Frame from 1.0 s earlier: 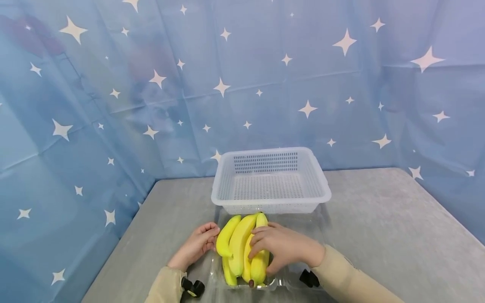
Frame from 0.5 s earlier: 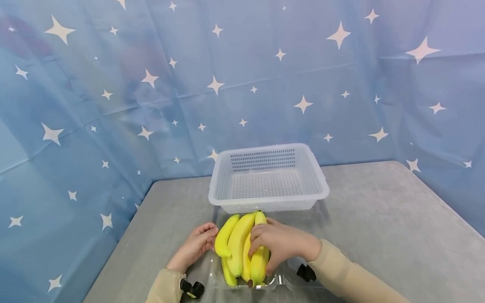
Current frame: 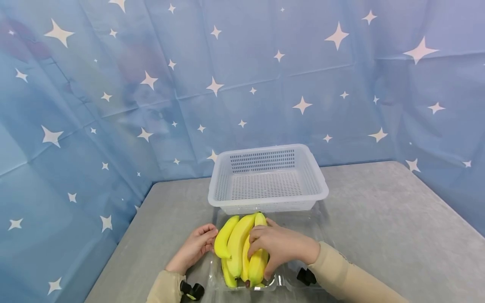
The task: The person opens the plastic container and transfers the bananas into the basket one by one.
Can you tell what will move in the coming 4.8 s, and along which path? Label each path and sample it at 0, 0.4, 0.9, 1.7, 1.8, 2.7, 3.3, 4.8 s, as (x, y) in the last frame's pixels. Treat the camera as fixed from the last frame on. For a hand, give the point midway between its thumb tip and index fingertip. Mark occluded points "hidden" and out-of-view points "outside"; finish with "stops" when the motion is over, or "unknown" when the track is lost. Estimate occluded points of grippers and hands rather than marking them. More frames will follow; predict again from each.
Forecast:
right hand: (264, 271) (263, 270) (265, 261) (260, 263) (260, 263) (256, 262) stops

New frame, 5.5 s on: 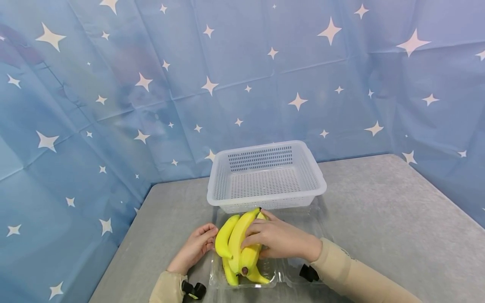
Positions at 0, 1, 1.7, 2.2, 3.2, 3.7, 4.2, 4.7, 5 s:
yellow banana: (254, 243) (255, 241) (255, 240) (256, 238) (257, 235) (256, 234) (256, 231) stops
right hand: (256, 255) (257, 251) (258, 249) (258, 247) (259, 244) (259, 242) (259, 239) stops

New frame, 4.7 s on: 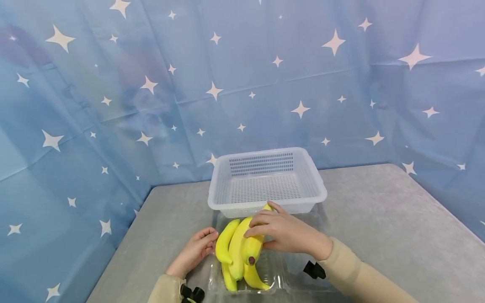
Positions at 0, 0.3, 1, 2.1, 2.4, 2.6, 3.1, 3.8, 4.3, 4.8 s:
yellow banana: (256, 236) (258, 234) (258, 226) (256, 219) (255, 217) (255, 216) (256, 214) (259, 211) (260, 208) (263, 203)
right hand: (259, 245) (261, 242) (261, 233) (259, 227) (259, 225) (259, 223) (259, 222) (262, 219) (264, 217) (267, 212)

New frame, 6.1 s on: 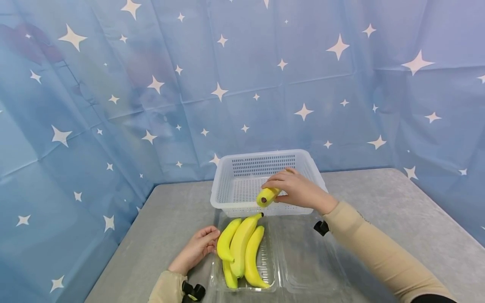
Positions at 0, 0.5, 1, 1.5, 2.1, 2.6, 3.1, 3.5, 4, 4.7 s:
yellow banana: (272, 191) (274, 189) (276, 188) (277, 188) (279, 190) (281, 191) (282, 193) (282, 196) stops
right hand: (276, 196) (278, 194) (280, 193) (281, 192) (283, 193) (285, 193) (285, 197) (285, 198) stops

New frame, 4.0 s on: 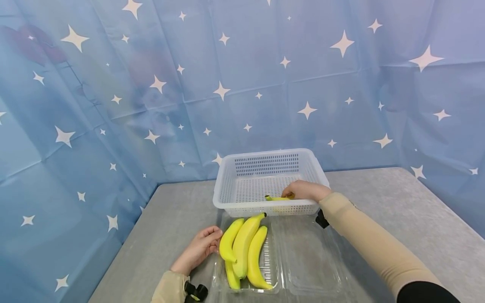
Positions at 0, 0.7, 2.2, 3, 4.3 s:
right hand: (290, 201) (290, 201) (271, 195) (254, 242) (248, 253)

